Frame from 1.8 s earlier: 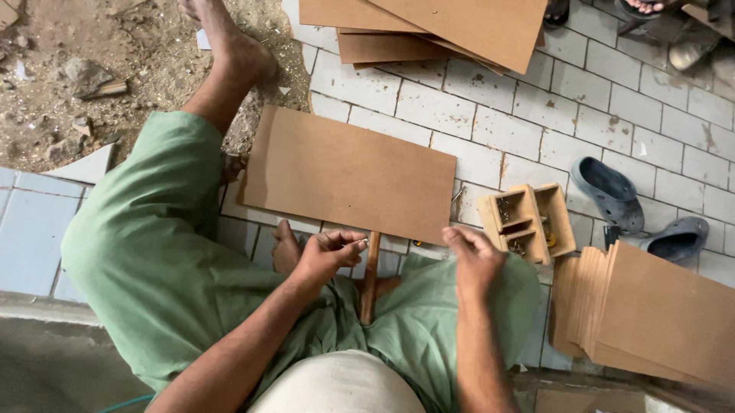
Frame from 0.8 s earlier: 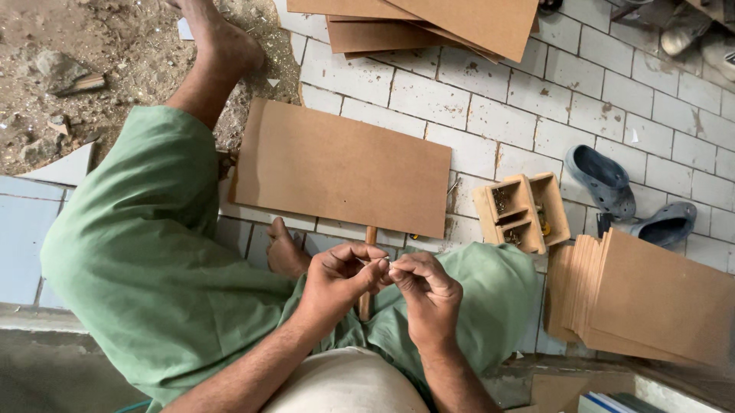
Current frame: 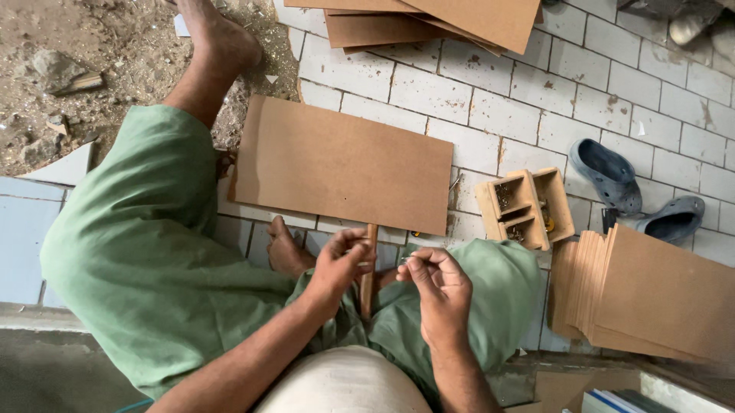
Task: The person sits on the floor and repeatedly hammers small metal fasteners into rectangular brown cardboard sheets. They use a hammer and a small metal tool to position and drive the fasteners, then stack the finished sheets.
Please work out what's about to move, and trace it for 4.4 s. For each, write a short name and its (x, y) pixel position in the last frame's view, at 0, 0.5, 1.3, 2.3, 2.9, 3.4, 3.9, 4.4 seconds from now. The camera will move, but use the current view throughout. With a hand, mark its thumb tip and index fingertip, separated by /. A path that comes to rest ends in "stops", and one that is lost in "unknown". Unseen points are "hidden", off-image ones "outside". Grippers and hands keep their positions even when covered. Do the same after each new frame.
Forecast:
brown cardboard sheet: (345, 165) (359, 167) (354, 178) (421, 147) (374, 190) (396, 185) (320, 180) (288, 179)
yellow and black screwdriver: hidden hidden hidden hidden hidden hidden (402, 288) (382, 284)
small metal fastener: (404, 260) (412, 274) (397, 273) (428, 229) (370, 239) (374, 240) (360, 218) (350, 215)
left hand: (365, 243)/(363, 231) (355, 209)/(361, 212) (379, 296)/(379, 291) (399, 261)/(405, 254) (357, 249)/(354, 236) (363, 252)/(366, 240) (354, 235)/(372, 237) (346, 235)/(365, 229)
right hand: (411, 262)/(412, 256) (417, 276)/(419, 271) (396, 276)/(405, 268) (429, 242)/(429, 227) (404, 204)/(414, 193) (438, 196)/(437, 204) (420, 333)/(427, 300) (388, 332)/(392, 300)

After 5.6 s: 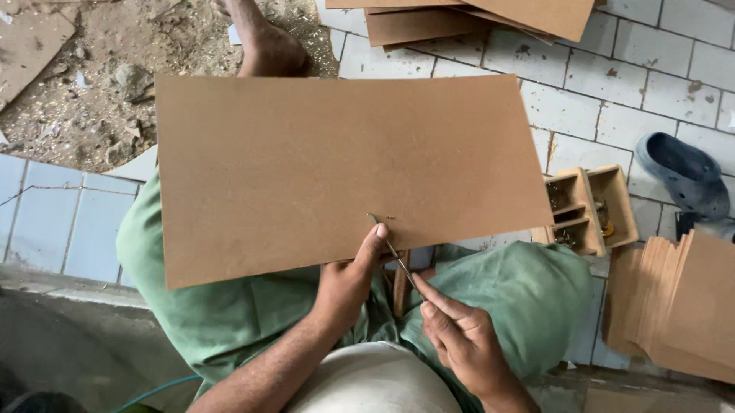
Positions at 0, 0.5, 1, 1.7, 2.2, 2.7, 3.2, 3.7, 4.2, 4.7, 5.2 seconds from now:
brown cardboard sheet: (348, 166) (402, 131) (395, 132) (396, 131) (396, 129) (413, 144) outside outside stops
brown cardboard sheet: (703, 298) (703, 298) (703, 298) (703, 298) (703, 298) (703, 298) (703, 298) (703, 298) outside (417, 167) (384, 177)
wooden-handled hammer: (401, 281) (401, 281) (423, 224) (413, 181) (414, 197) (406, 262) stops
yellow and black screwdriver: (413, 281) (503, 221) (526, 224) stops
small metal fastener: (390, 218) (410, 160) hidden hidden hidden hidden hidden hidden hidden hidden hidden
left hand: (379, 229)/(387, 221) (404, 156)/(413, 168) (378, 169)/(370, 155) (371, 167)/(368, 142) (360, 165)/(360, 143) (348, 190)/(329, 156) (302, 202)/(300, 190) (311, 215)/(314, 206) (339, 205)/(339, 205) (329, 199)/(350, 197) (376, 210)/(380, 216)
right hand: (434, 306)/(421, 277) (497, 223)/(500, 212) (404, 234)/(417, 237) (408, 197)/(419, 204) (405, 203)/(410, 213) (441, 199)/(424, 205) (481, 29)/(466, 28) (542, 193)/(573, 185) (662, 293)/(710, 293) (538, 275)/(543, 260) (567, 239)/(584, 233)

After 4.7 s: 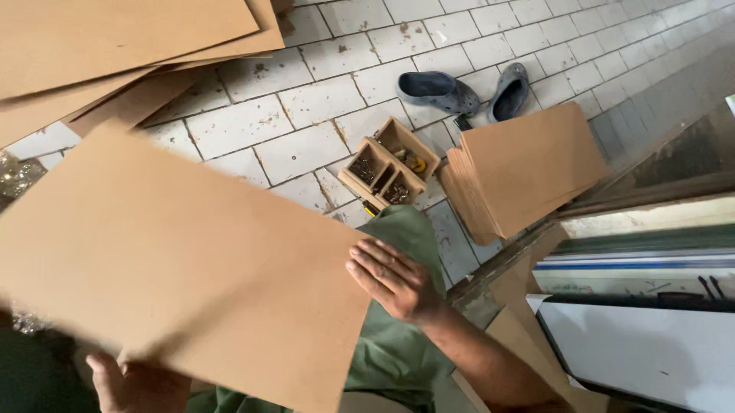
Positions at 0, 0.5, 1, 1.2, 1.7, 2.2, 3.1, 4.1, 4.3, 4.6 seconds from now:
brown cardboard sheet: (172, 270) (197, 267) (205, 260) (204, 253) stops
small metal fastener: hidden hidden hidden hidden (286, 298) (268, 302) (239, 307) (253, 338) stops
left hand: (140, 338)/(173, 311) (213, 301)/(226, 299) (233, 301)/(251, 306) (229, 304)/(245, 305) (278, 308)/(280, 297) (252, 327)/(252, 327) (242, 299)/(244, 296) (250, 350)/(247, 339) stops
right hand: (360, 266)/(352, 255) (393, 198)/(402, 184) (388, 201)/(390, 186) (391, 193)/(395, 184) (294, 298)/(294, 293) (345, 183)/(349, 175) (356, 156)/(358, 153) (262, 346)/(260, 341) stops

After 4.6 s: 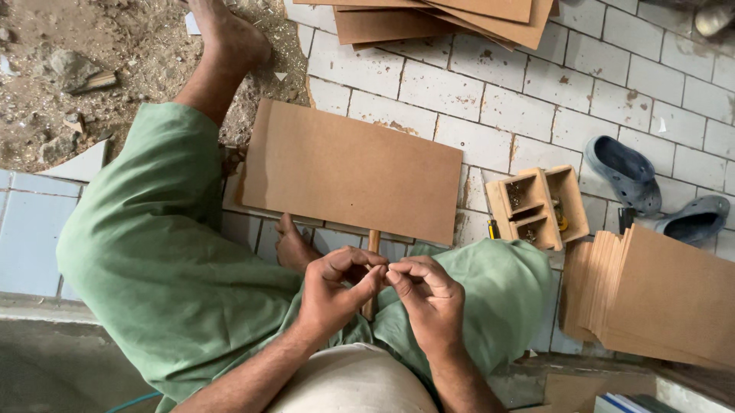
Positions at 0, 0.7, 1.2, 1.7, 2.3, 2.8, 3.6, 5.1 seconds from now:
brown cardboard sheet: (353, 171) (353, 171) (353, 171) (374, 175) (353, 191) (333, 180) (335, 167) (379, 149)
yellow and black screwdriver: (491, 224) (491, 224) (491, 224) (491, 224) (491, 224) (491, 224) hidden (420, 296)
small metal fastener: (387, 265) (392, 263) (405, 258) (407, 267) (394, 273) (391, 253) (386, 223) (366, 219)
left hand: (380, 272)/(381, 265) (386, 276)/(390, 267) (343, 216)/(334, 212) (364, 247)/(371, 243) (374, 288)/(371, 292) (379, 292)/(390, 252) (379, 236)/(369, 230) (360, 232)/(365, 220)
right hand: (394, 275)/(394, 270) (399, 272)/(398, 263) (411, 264)/(411, 255) (411, 272)/(411, 264) (397, 276)/(400, 271) (450, 252)/(453, 243) (404, 250)/(399, 233) (428, 334)/(429, 306)

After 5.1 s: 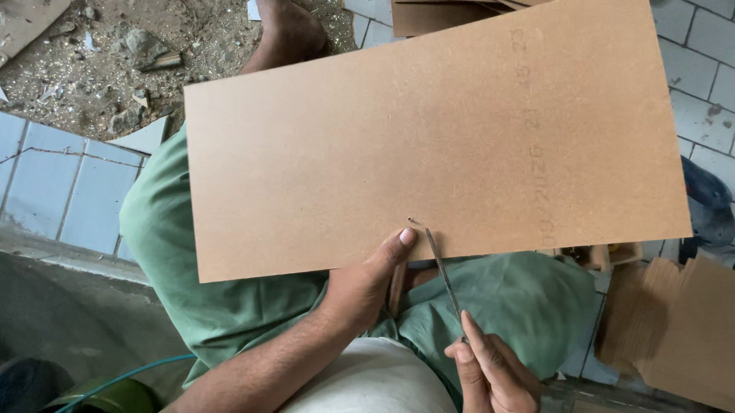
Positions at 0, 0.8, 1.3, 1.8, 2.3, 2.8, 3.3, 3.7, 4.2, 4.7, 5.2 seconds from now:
brown cardboard sheet: (431, 149) (393, 153) (378, 159) (364, 150) (406, 126) (414, 118) (411, 116) (409, 115) (412, 119) (415, 169) outside
wooden-handled hammer: (397, 287) (397, 287) (397, 287) (397, 287) (397, 287) (413, 248) (433, 184) (429, 182) (407, 259) (405, 271) (405, 271)
yellow and black screwdriver: (454, 304) (436, 300) (426, 299) (416, 304) (541, 228) (498, 214) stops
small metal fastener: (411, 220) (402, 227) (392, 230) (386, 235) (420, 158) (418, 155) (417, 156) (417, 157) (416, 158) hidden hidden
left hand: (405, 233)/(409, 221) (393, 242)/(402, 242) (383, 242)/(386, 241) (376, 244)/(375, 236) (414, 157)/(413, 157) (400, 168)/(386, 177) (375, 159)/(372, 130) (374, 156)/(370, 128) (349, 156)/(325, 124) (354, 220)/(350, 179) (317, 193)/(322, 184)
right hand: (462, 346)/(467, 317) (446, 340)/(447, 310) (434, 340)/(434, 306) (436, 317)/(410, 303) (539, 226)/(552, 209) (409, 238)/(423, 245) (422, 190)/(434, 198) (419, 189)/(428, 196) (414, 235)/(421, 239) (479, 201)/(464, 193) (511, 31)/(502, 28)

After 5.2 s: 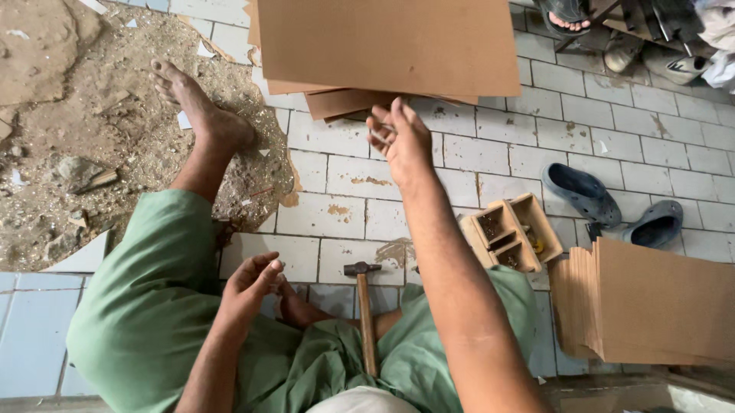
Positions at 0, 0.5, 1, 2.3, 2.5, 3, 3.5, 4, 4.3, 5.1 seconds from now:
brown cardboard sheet: (388, 40) (414, 54) (414, 54) hidden hidden hidden hidden hidden hidden hidden
brown cardboard sheet: (671, 301) (671, 301) (672, 295) (337, 225) stops
small metal fastener: hidden hidden hidden hidden hidden (388, 300) (372, 289) (375, 281) (375, 282) (365, 285)
left hand: (272, 269)/(275, 260) (279, 283)/(282, 277) (314, 262)/(310, 258) (341, 251)/(351, 271) (356, 267)/(357, 283) (380, 307)/(383, 301) (374, 287)/(376, 282) (381, 277)/(380, 275) (378, 279)/(378, 276) (365, 283)/(364, 278)
right hand: (395, 115)/(389, 112) (498, 235)/(519, 227) (595, 296)/(603, 290) (518, 255)/(521, 253) (513, 245)/(517, 244) (395, 300)/(394, 301) (496, 228)/(496, 225) (494, 219)/(499, 221) (508, 211)/(519, 213) (386, 284)/(384, 280)

